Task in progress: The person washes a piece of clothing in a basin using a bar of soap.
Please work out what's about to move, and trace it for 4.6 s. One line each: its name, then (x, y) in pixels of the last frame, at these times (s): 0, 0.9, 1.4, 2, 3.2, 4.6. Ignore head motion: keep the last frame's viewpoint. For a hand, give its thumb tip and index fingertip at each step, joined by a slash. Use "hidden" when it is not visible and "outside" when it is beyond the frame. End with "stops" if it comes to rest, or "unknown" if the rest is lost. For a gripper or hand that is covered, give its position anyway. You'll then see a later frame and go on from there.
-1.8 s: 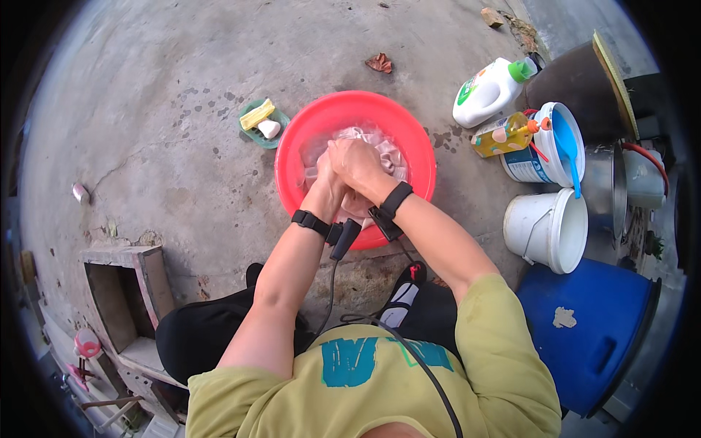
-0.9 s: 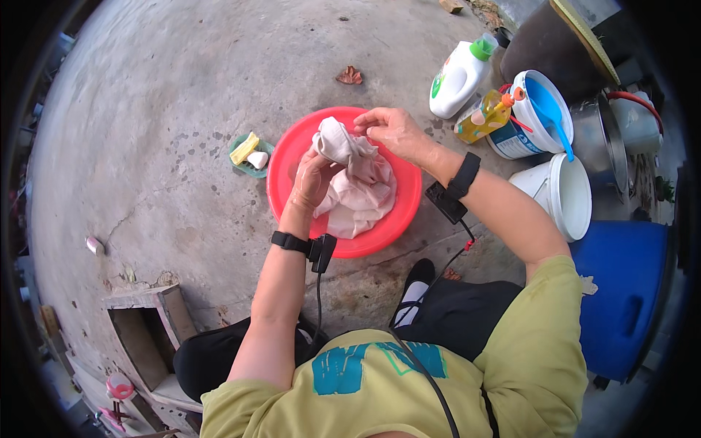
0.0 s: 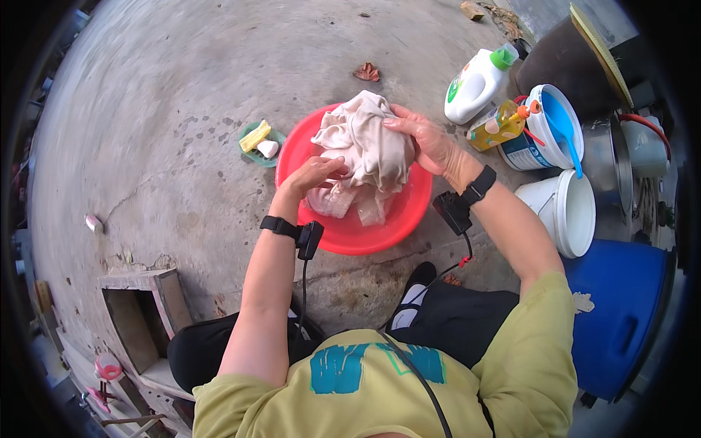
pale pink garment: (364, 151) (361, 164) (377, 160) (353, 157) (363, 150) (311, 168)
left hand: (340, 159)/(346, 165) (312, 176)/(321, 157) (330, 179)/(315, 162) (277, 127)/(287, 130) (312, 133)/(300, 109) (295, 63)/(318, 64)
right hand: (387, 123)/(368, 113) (444, 122)/(434, 120) (442, 109)/(424, 110) (455, 106)/(436, 100) (450, 90)/(434, 87) (404, 152)/(388, 147)

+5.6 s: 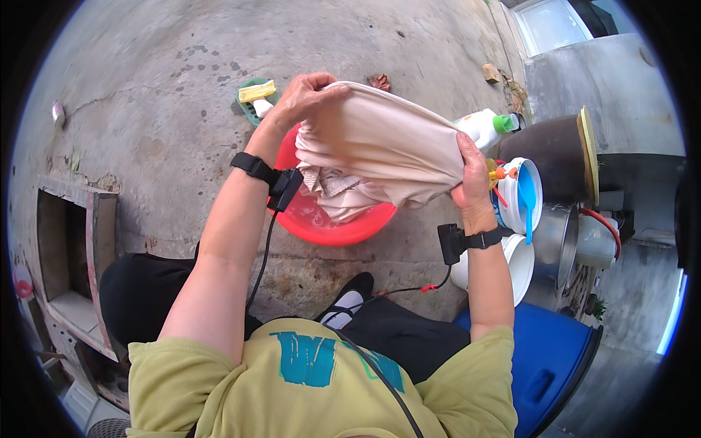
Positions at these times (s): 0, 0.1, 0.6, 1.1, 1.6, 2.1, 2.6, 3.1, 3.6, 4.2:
pale pink garment: (375, 148) (381, 152) (378, 150) (417, 133) (388, 153) (378, 150) (372, 154) (387, 166) (363, 158) (365, 152)
left hand: (349, 87)/(340, 94) (352, 114)/(337, 114) (422, 82)/(406, 86) (452, 98)/(440, 69) (352, 114)/(354, 112) (350, 85)/(355, 91) (345, 99)/(349, 107) (359, 167)/(361, 145) (353, 107)/(360, 111) (330, 98)/(330, 99)
right hand: (462, 136)/(448, 131) (479, 137)/(461, 130) (440, 159)/(434, 153) (492, 130)/(476, 112) (460, 134)/(445, 128) (448, 138)/(439, 134) (445, 139)/(434, 135) (445, 126)/(432, 124) (410, 165)/(410, 147) (451, 154)/(438, 147)

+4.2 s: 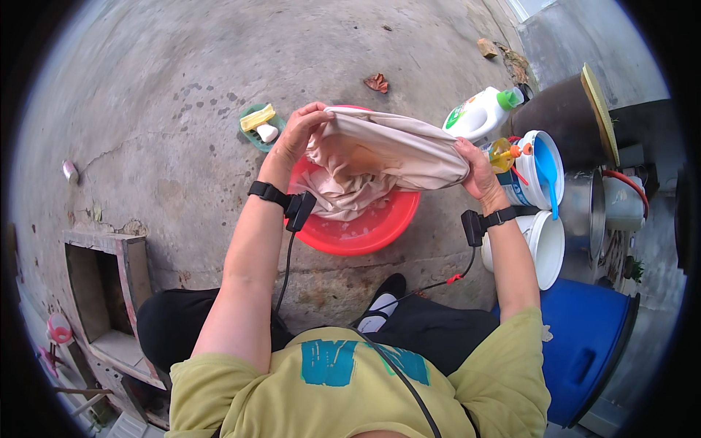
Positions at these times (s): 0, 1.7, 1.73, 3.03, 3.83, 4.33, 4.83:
pale pink garment: (372, 159) (383, 158) (382, 157) (370, 151) (350, 174) (364, 161) (380, 170)
yellow soap bar: (257, 117) (257, 117) (257, 117) (253, 128) (341, 136) (371, 118) (392, 129)
left hand: (327, 113)/(327, 113) (350, 105)/(368, 120) (350, 105)/(369, 121) (354, 146)/(365, 148) (338, 131)/(362, 128) (338, 123)/(376, 124) (346, 125)/(393, 129)
right hand: (458, 144)/(444, 139) (451, 122)/(432, 124) (452, 121)/(432, 123) (262, 128)/(256, 123) (345, 141)/(344, 121) (366, 126)/(374, 113) (382, 131)/(385, 111)

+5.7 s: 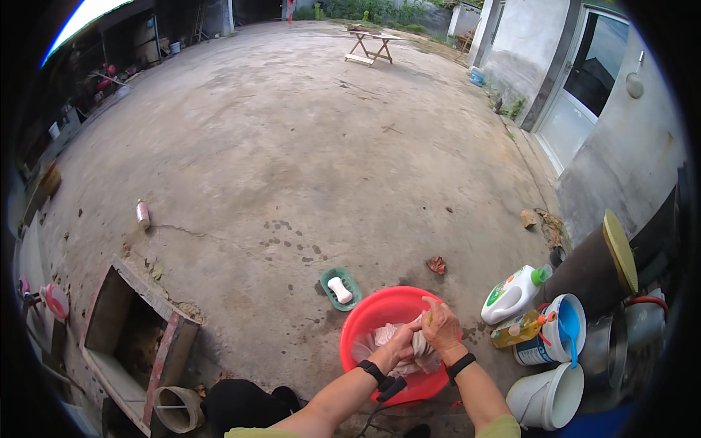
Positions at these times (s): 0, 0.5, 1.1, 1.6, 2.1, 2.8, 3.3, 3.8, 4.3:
pale pink garment: (414, 348) (420, 347) (406, 351) (425, 340) (389, 342) (426, 346) (398, 347) (411, 353) (424, 340)
yellow soap bar: (427, 315) (424, 311) (415, 309) (443, 302) (418, 322) (436, 303) (415, 322) (424, 318) (450, 294)
left hand: (427, 318)/(440, 320) (399, 306)/(438, 313) (393, 302)/(438, 308) (400, 300)/(444, 306) (401, 303)/(439, 311) (403, 306)/(444, 318) (394, 303)/(434, 310) (392, 303)/(432, 309) (394, 299)/(439, 309)
right hand: (430, 312)/(433, 302) (424, 311)/(426, 299) (418, 307)/(418, 283) (436, 302)/(442, 291) (420, 316)/(420, 300) (426, 305)/(429, 300) (416, 318)/(418, 309) (413, 316)/(415, 304) (440, 292)/(446, 287)

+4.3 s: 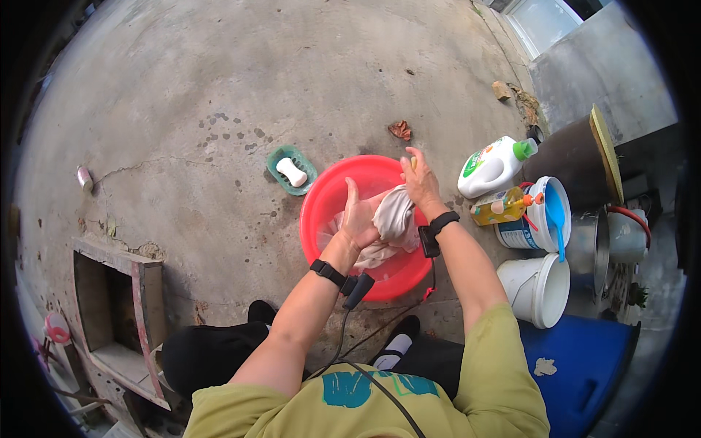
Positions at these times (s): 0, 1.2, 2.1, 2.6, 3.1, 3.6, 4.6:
pale pink garment: (390, 221) (372, 225) (383, 234) (393, 230) (375, 239) (393, 232) (397, 228)
yellow soap bar: (413, 163) (274, 157) stops
left hand: (345, 175)/(402, 182) (370, 196)/(377, 189) (392, 203)/(402, 208) (374, 197)/(384, 201) (366, 195)/(376, 201) (369, 192)/(380, 194) (367, 187)/(383, 195)
right hand: (401, 162)/(407, 155) (384, 179)/(386, 195) (392, 195)/(395, 189) (354, 205)/(355, 201) (383, 195)/(385, 192) (355, 208)/(354, 198) (355, 200)/(365, 206)

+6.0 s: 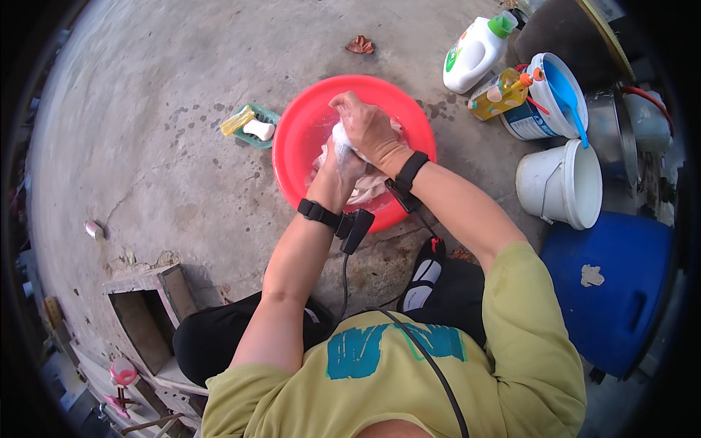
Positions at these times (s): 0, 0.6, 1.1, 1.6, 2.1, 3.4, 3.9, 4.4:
pale pink garment: (361, 173) (373, 145) (373, 162) (370, 144) (363, 133) (355, 151) stops
left hand: (363, 113)/(377, 115) (354, 118)/(365, 118) (373, 116)/(386, 117) (338, 89)/(357, 99) (335, 92)/(352, 92) (354, 118)/(360, 120) (347, 130)/(356, 132) (355, 122)/(361, 122)
right hand: (343, 107)/(344, 100) (322, 130)/(318, 123) (361, 100)/(361, 96) (368, 101)/(366, 105) (371, 86)/(375, 85) (350, 113)/(366, 123) (335, 125)/(351, 130) (345, 125)/(355, 127)

